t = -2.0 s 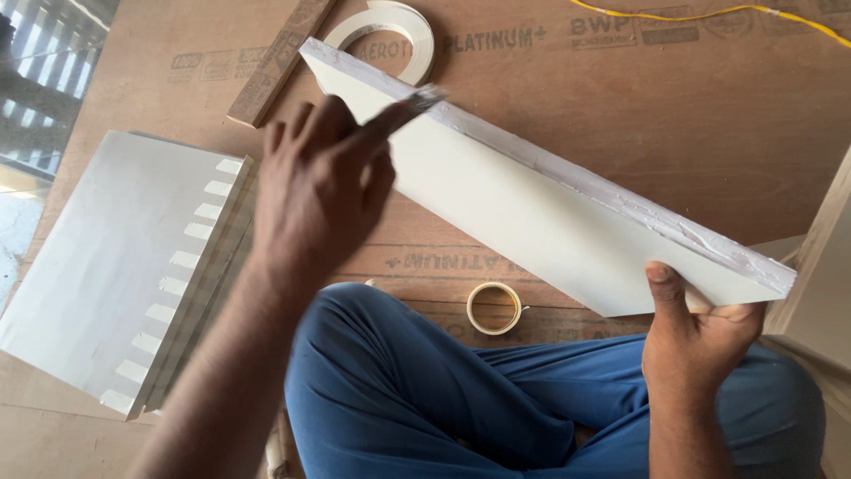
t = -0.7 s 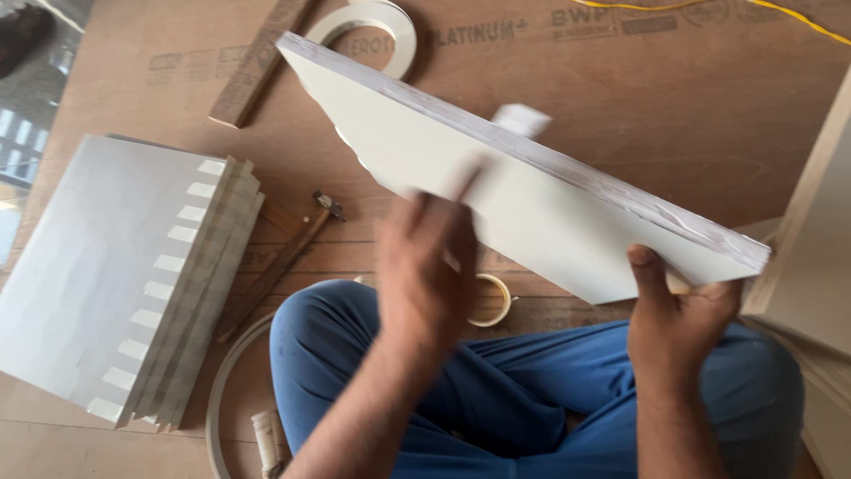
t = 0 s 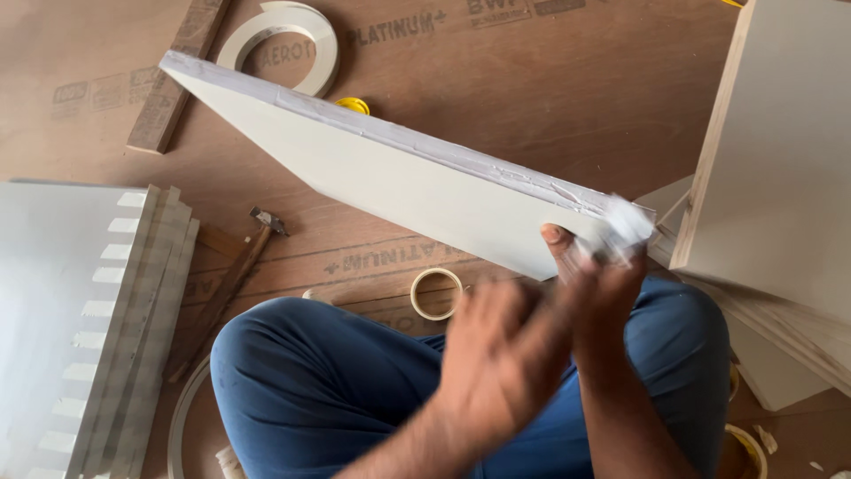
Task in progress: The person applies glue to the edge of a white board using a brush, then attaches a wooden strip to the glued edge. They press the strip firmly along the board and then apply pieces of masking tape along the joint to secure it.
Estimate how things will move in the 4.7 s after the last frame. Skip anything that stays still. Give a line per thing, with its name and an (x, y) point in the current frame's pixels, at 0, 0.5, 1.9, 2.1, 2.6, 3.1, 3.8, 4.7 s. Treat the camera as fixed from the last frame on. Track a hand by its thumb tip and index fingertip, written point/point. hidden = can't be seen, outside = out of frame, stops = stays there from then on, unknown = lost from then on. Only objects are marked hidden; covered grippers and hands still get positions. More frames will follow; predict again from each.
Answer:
flat glue spreader stick: (609, 237) (696, 282) (258, 144) (263, 148) (237, 156) stops
thin edge banding strip: hidden hidden hidden hidden hidden hidden (105, 327) (364, 98)
left hand: (562, 337)/(590, 269) (625, 328)/(634, 249) (239, 147)/(239, 148) (237, 147)/(229, 152) (160, 341)/(153, 358) (188, 458)/(155, 469) (30, 435)/(16, 417) (142, 96)/(166, 93)

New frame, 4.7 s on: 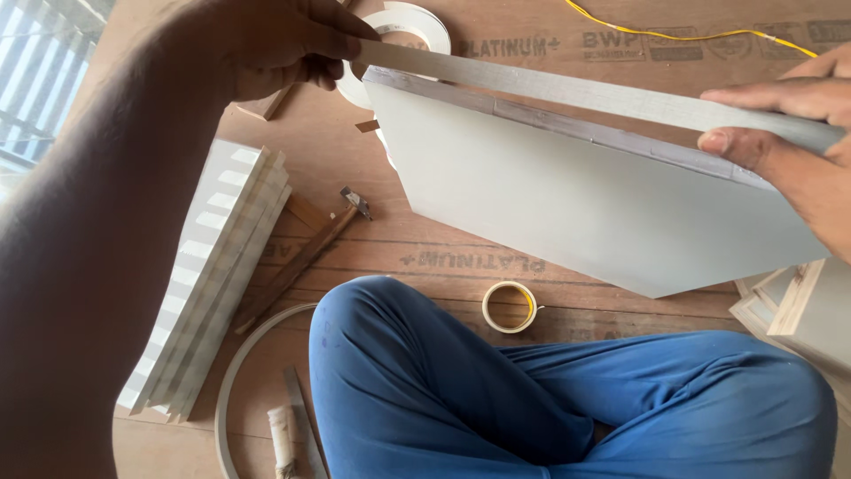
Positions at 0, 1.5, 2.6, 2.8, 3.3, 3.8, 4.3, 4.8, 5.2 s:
thin edge banding strip: (572, 90) (570, 127) (601, 134) (600, 137) (615, 122) (621, 122) (620, 126) (601, 123) (624, 128)
left hand: (361, 43)/(374, 45) (384, 65)/(377, 62) (371, 63)/(353, 72) (370, 66)/(355, 70) (628, 201)/(637, 107) (574, 192)/(565, 94) (450, 119)/(407, 47) outside/(846, 175) (643, 215)/(602, 114)
right hand: (712, 148)/(716, 114) (703, 195)/(721, 159) outside outside (663, 229)/(721, 134) (695, 242)/(794, 149) (827, 251)/outside outside (810, 262)/outside

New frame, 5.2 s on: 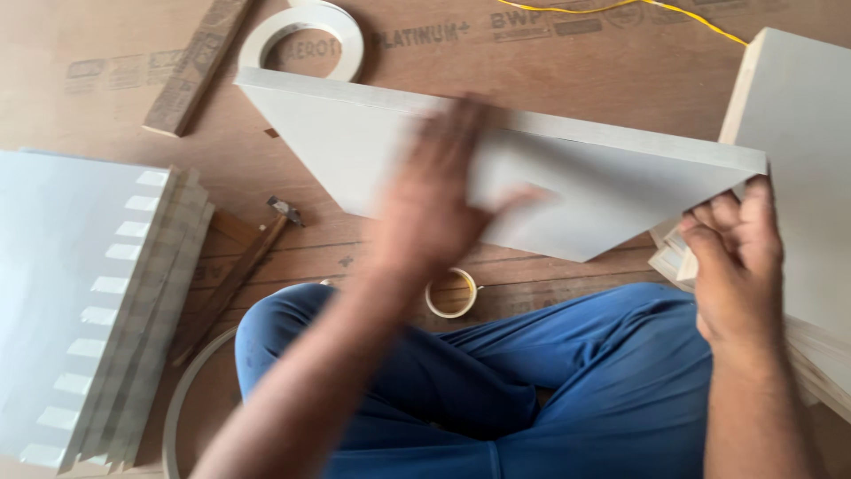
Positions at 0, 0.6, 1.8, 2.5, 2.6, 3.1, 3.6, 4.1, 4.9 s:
white board: (499, 166) (499, 166) (466, 163) (461, 168) (457, 172) (507, 172) (464, 178) (467, 173) (484, 177)
thin edge banding strip: (505, 118) (454, 122) (465, 116) (458, 115) (455, 118) (487, 126) (474, 127) (466, 124) (501, 129)
left hand: (533, 202)/(481, 107) (351, 262)/(440, 121) (290, 128)/(293, 121) (256, 116)/(238, 74) (263, 116)/(264, 92) (264, 109)/(269, 100) (264, 113)/(267, 98) (249, 116)/(254, 99) (251, 113)/(247, 80)
right hand: (691, 223)/(743, 154) (510, 365)/(456, 271) (457, 141)/(475, 76) (451, 131)/(468, 103) (447, 139)/(463, 106) (335, 126)/(367, 107) (475, 146)/(499, 114) (667, 165)/(687, 136) (770, 184)/(776, 154)

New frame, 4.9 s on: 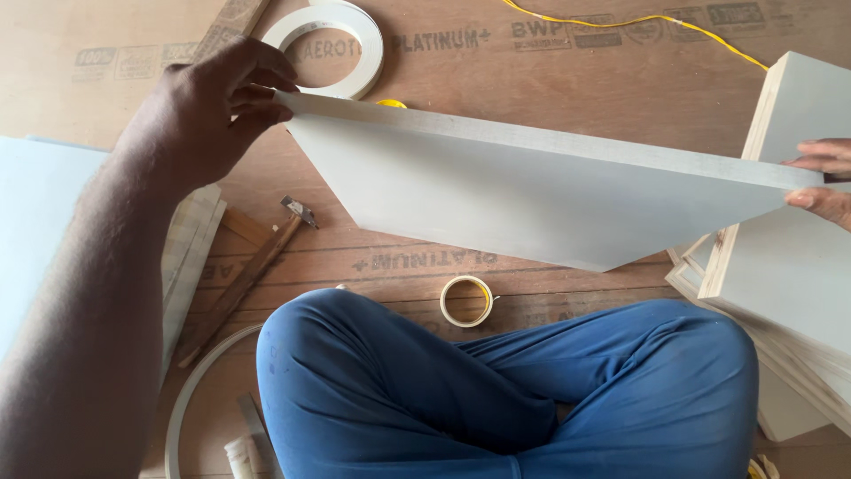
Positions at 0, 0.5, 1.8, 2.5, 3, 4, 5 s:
white board: (505, 184) (532, 181) (532, 181) (532, 181) (519, 186) stops
left hand: (286, 109)/(284, 74) (407, 191)/(372, 90) (523, 202)/(507, 101) (244, 105)/(229, 94) (282, 78)/(264, 102) (549, 227)/(542, 115) (397, 179)/(292, 72)
right hand: (776, 203)/(779, 174) (669, 231)/(744, 119) (579, 215)/(636, 116) (799, 215)/(826, 186) (800, 146)/(804, 172) (565, 200)/(596, 118) (674, 217)/(772, 141)

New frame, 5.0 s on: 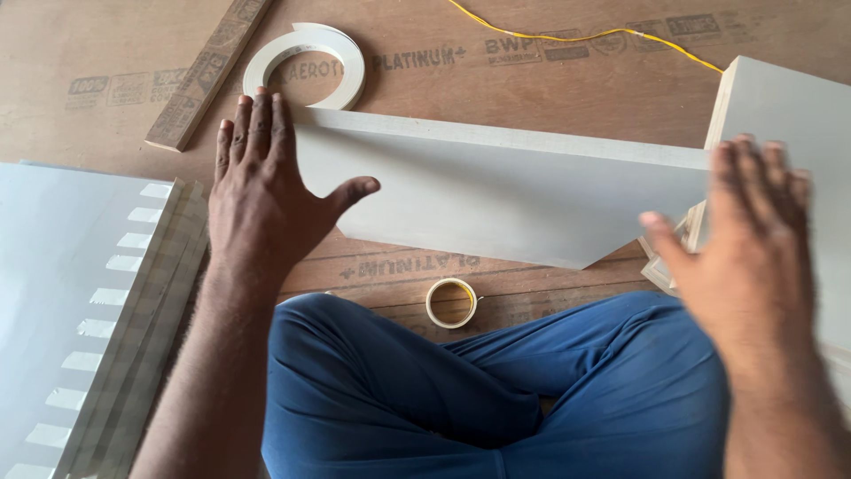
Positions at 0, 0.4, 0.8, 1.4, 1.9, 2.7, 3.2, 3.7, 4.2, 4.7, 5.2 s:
masking tape roll: (451, 302) (451, 302) (451, 302) (451, 302) (451, 302) (451, 302) (451, 302) (451, 302) (449, 299) (240, 179) (172, 162)
left hand: (380, 191)/(278, 93) (564, 253)/(508, 125) (348, 171)/(304, 110) (532, 170)/(488, 118) (302, 140)/(299, 103) (287, 139)/(286, 95) (472, 226)/(449, 113) (352, 237)/(352, 238) (476, 309)/(467, 305) (317, 212)/(319, 192) (290, 178)/(296, 198)
right hand: (643, 218)/(725, 145) (516, 201)/(537, 132) (697, 221)/(738, 165) (557, 191)/(565, 148) (707, 197)/(714, 163) (686, 202)/(699, 155) (558, 209)/(588, 122) (712, 187)/(716, 174) (506, 181)/(528, 169) (317, 169)/(312, 125) (275, 99)/(281, 94)

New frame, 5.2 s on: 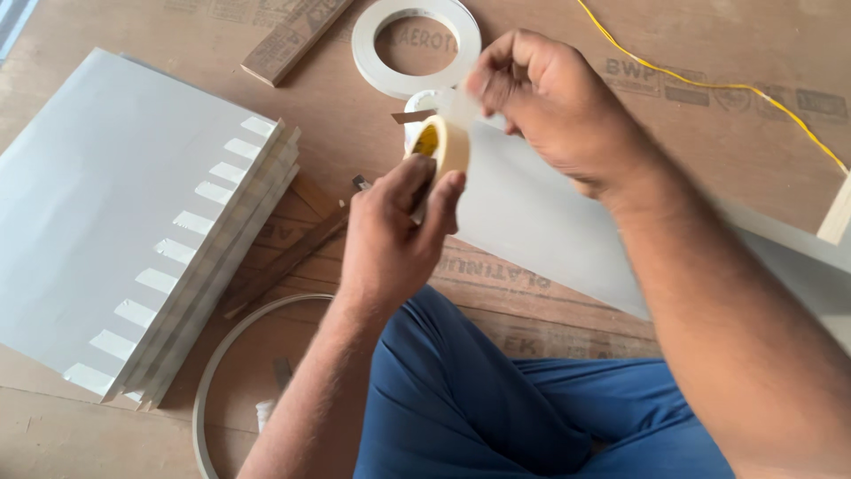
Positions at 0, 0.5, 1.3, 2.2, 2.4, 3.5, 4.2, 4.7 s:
white board: (598, 226) (598, 226) (598, 226) (598, 226) (598, 226) (598, 226) (598, 226) (598, 205)
masking tape roll: (439, 157) (383, 147) (398, 160) (406, 151) (408, 149) (395, 107) (438, 129) (418, 123)
piece of masking tape: hidden (457, 89) (460, 110) (452, 97) (449, 99) (442, 98) stops
left hand: (457, 176)/(447, 197) (431, 140)/(435, 173) (440, 131)/(444, 185) (434, 123)/(440, 175) (422, 124)/(437, 160) (436, 117)/(422, 94) (428, 125)/(414, 104) (423, 151)/(393, 130)
right hand: (469, 86)/(475, 82) (469, 49)/(489, 43) (467, 99)/(474, 103) (427, 113)/(462, 108) (428, 124)/(473, 115) (529, 26)/(546, 19) outside (710, 220)/(726, 195)

